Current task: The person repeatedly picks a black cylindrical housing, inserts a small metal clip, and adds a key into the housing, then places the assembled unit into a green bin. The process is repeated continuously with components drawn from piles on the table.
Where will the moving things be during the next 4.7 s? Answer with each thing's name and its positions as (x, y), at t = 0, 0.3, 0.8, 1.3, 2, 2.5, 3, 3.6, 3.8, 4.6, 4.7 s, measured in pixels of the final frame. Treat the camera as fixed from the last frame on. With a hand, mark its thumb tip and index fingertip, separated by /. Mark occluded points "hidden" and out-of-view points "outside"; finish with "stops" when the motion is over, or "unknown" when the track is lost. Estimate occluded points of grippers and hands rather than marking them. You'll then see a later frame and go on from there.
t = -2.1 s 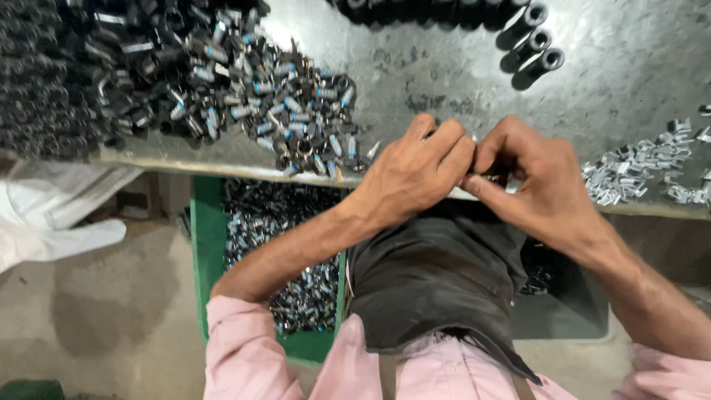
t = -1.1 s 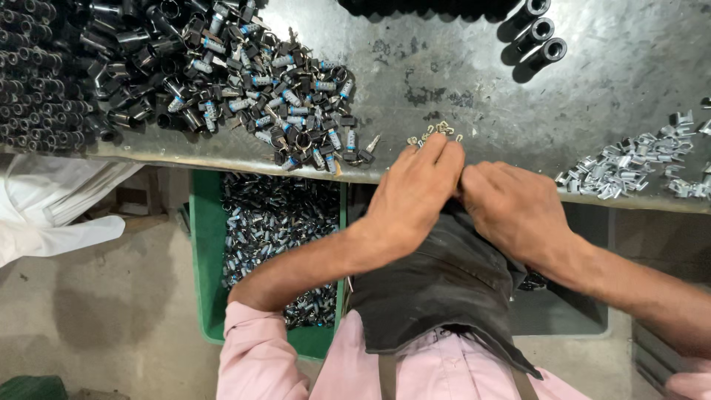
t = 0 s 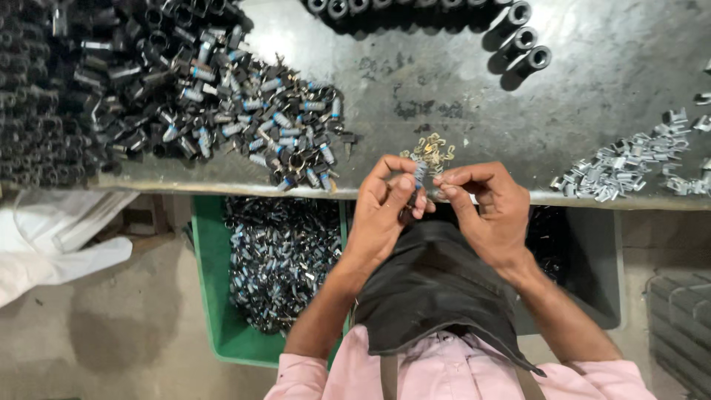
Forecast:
black cylindrical housing: (533, 60) (533, 60) (533, 60) (497, 139) (473, 162) hidden hidden hidden hidden hidden hidden
lock core with key: (419, 180) (458, 175) (585, 162) (528, 144) (497, 170) hidden hidden hidden hidden hidden hidden
lock core with key: (336, 108) (336, 108) (336, 108) (336, 108) (336, 108) (336, 108) (354, 134) (405, 174) (413, 169) (478, 159) (517, 141)
small brass clip: (438, 180) (464, 176) hidden hidden hidden hidden hidden hidden hidden hidden hidden
left hand: (408, 180)/(414, 172) (444, 179)/(452, 169) (519, 113)/(510, 102) (494, 154)/(512, 119) (455, 166)/(473, 140) (393, 157)/(396, 151) (355, 133)/(352, 126) (396, 172)/(409, 161) (403, 173)/(413, 160) (465, 136)/(463, 137) (455, 75)/(447, 61)
right hand: (451, 186)/(458, 177) (469, 180)/(484, 175) (603, 167)/(585, 150) (529, 149)/(530, 121) (485, 170)/(487, 162) (567, 257)/(556, 218) (407, 204)/(407, 166) (435, 175)/(435, 170) (436, 169)/(433, 161) (497, 150)/(479, 143) (531, 147)/(505, 138)

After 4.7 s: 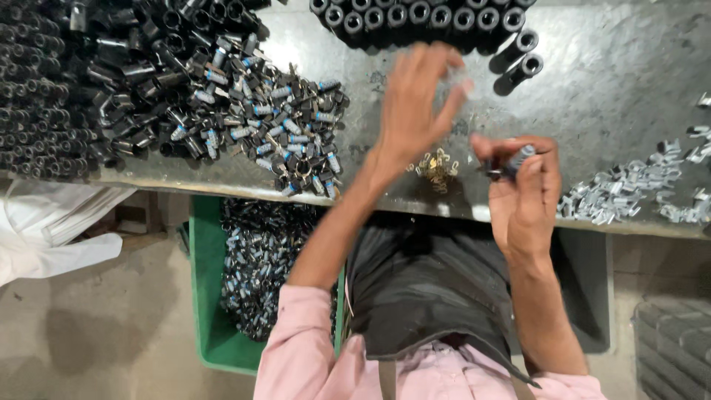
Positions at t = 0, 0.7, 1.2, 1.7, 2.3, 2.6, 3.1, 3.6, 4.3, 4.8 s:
black cylindrical housing: (440, 19) (456, 144) (444, 174) hidden hidden hidden hidden hidden hidden hidden
lock core with key: (519, 159) (482, 151) hidden hidden hidden hidden hidden hidden hidden hidden
black cylindrical housing: (353, 23) (353, 23) (353, 23) (353, 23) (353, 23) (353, 23) (353, 23) (345, 23) (428, 162) (420, 179)
lock core with key: (328, 84) (328, 84) (328, 84) (344, 107) (362, 132) (405, 186) (431, 182) (486, 158) (456, 176) hidden
small brass clip: hidden hidden hidden hidden (413, 203) (420, 180) (442, 180) hidden hidden hidden
left hand: (460, 93)/(452, 79) (454, 158)/(471, 130) (437, 174)/(457, 155) (329, 98)/(332, 81) (361, 137)/(363, 123) (396, 182)/(407, 172) (419, 185)/(427, 175) (373, 48)/(355, 28) (422, 162)/(436, 144) (422, 169)/(425, 151)
right hand: (532, 165)/(506, 155) (476, 161)/(477, 140) (458, 179)/(459, 170) (471, 249)/(463, 220) (416, 214)/(415, 201) (429, 188)/(435, 182) (446, 187)/(460, 183) (491, 162)/(468, 151) (445, 181)/(446, 165) (432, 186)/(435, 174)

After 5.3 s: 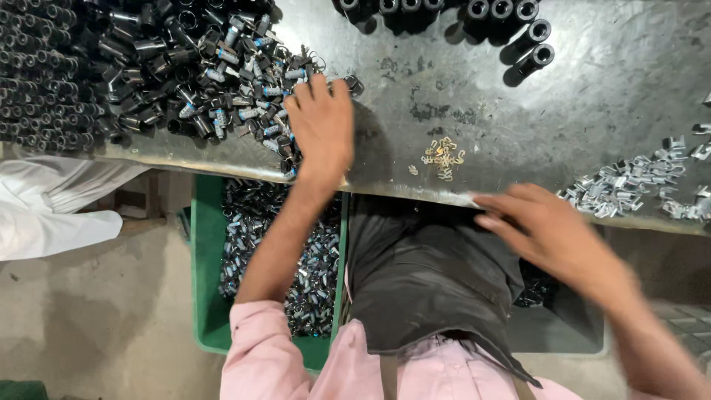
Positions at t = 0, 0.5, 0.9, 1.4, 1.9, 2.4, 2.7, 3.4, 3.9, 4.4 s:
black cylindrical housing: (350, 4) (350, 4) (350, 4) (350, 4) (350, 4) (350, 4) (350, 4) (350, 4) outside (425, 149)
lock core with key: (330, 122) (329, 149) (361, 150) (401, 164) (424, 164) (425, 158) (425, 157) (449, 159) (473, 149) (458, 166)
small brass clip: hidden hidden hidden (419, 186) (437, 156) (440, 153) (436, 153) hidden hidden hidden
left hand: (338, 103)/(339, 85) (327, 118)/(338, 138) (355, 137)/(376, 141) (392, 165)/(405, 155) (412, 167)/(424, 158) (415, 166)/(426, 155) (416, 164)/(426, 154) (444, 168)/(441, 161) (367, 20)/outside (425, 148)/(437, 134)
right hand: (487, 227)/(480, 200) (397, 191)/(416, 148) (392, 206)/(412, 151) (429, 187)/(434, 176) (447, 162)/(444, 146) (448, 157)/(446, 142) (444, 156)/(445, 146) (456, 153)/(446, 141) (476, 148)/(462, 143) (440, 170)/(442, 151)

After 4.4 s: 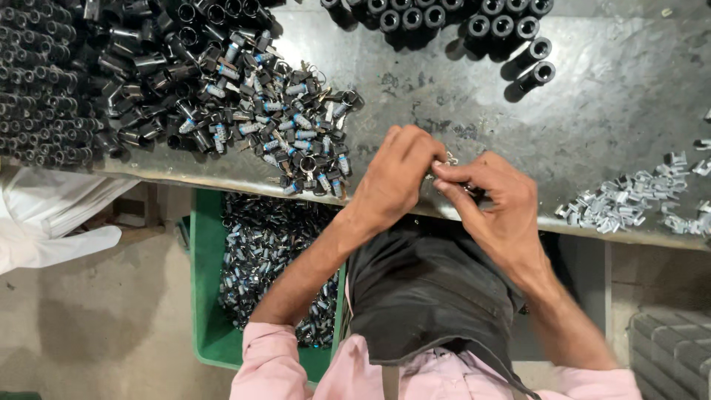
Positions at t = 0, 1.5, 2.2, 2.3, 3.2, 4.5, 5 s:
black cylindrical housing: (431, 167) (588, 297) hidden hidden hidden hidden hidden
black cylindrical housing: hidden hidden hidden hidden hidden (376, 96) (434, 177)
lock core with key: hidden hidden (371, 137) (387, 153) (442, 185) (459, 171) (466, 187)
small brass clip: hidden hidden (468, 179) (477, 216) (451, 177) hidden hidden
left hand: (430, 164)/(442, 151) (439, 189)/(434, 160) (368, 133)/(369, 129) (384, 150)/(393, 148) (435, 182)/(444, 174) (392, 91)/(386, 69) (425, 172)/(439, 154)
right hand: (444, 185)/(447, 168) (574, 258)/(559, 278) (474, 225)/(477, 182) (481, 232)/(481, 201) (452, 180)/(468, 180) (468, 176)/(452, 163) (440, 184)/(448, 169)

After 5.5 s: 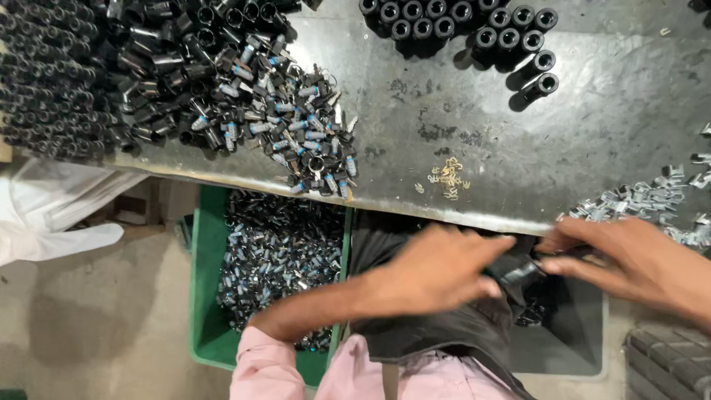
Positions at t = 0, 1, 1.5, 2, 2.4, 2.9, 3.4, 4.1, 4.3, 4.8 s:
black cylindrical housing: (401, 31) (401, 31) (401, 31) (401, 31) (401, 31) (405, 31) (445, 158) (514, 215) hidden hidden
lock core with key: hidden (328, 104) (388, 119) (432, 156) (453, 160) (491, 152) (455, 164) (540, 216) hidden hidden
small brass clip: hidden hidden (436, 177) (439, 160) hidden hidden hidden hidden hidden hidden
left hand: (487, 293)/(499, 242) (326, 99)/(335, 96) (387, 121)/(399, 99) (425, 165)/(429, 148) (445, 171)/(444, 154) (413, 48)/(406, 30) (435, 169)/(452, 144) (481, 251)/(500, 201) (373, 185)/(398, 157) (294, 125)/(287, 111)
right hand: (547, 266)/(554, 247) (407, 223)/(406, 195) (442, 183)/(443, 176) (439, 160)/(447, 157) (451, 169)/(459, 145) (491, 150)/(482, 141) (461, 169)/(459, 153) (505, 224)/(511, 208) (578, 262)/(574, 232) (453, 191)/(448, 174)

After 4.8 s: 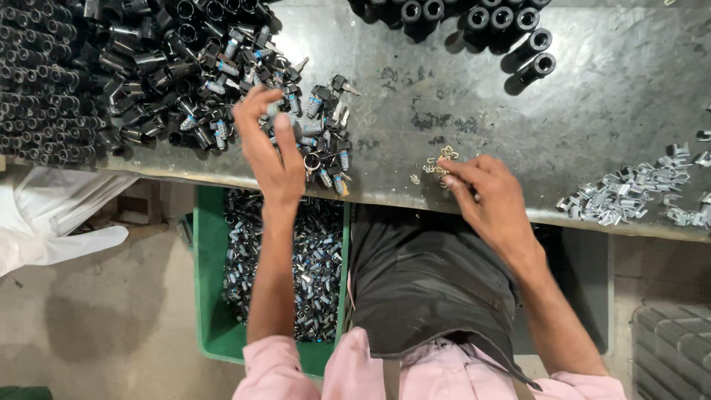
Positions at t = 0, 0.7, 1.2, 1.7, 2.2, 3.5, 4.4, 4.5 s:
black cylindrical housing: (411, 13) (411, 13) (411, 13) (410, 22) (445, 141) (427, 169) (423, 191) (424, 194)
lock core with key: hidden (367, 158) (422, 172) (501, 153) (467, 152) (450, 171) (462, 181) (463, 184)
small brass clip: hidden hidden (431, 171) hidden hidden hidden (472, 183) (473, 186)
left hand: (282, 119)/(274, 105) (358, 154)/(366, 146) (411, 182)/(417, 172) (426, 40)/(415, 12) (444, 155)/(447, 126) (451, 181)/(451, 165) (462, 199)/(454, 178) (463, 201)/(454, 180)
right hand: (449, 181)/(444, 163) (399, 217)/(396, 206) (435, 176)/(442, 168) (507, 154)/(490, 148) (471, 157)/(475, 137) (466, 179)/(464, 170) (480, 192)/(490, 183) (481, 194)/(489, 184)

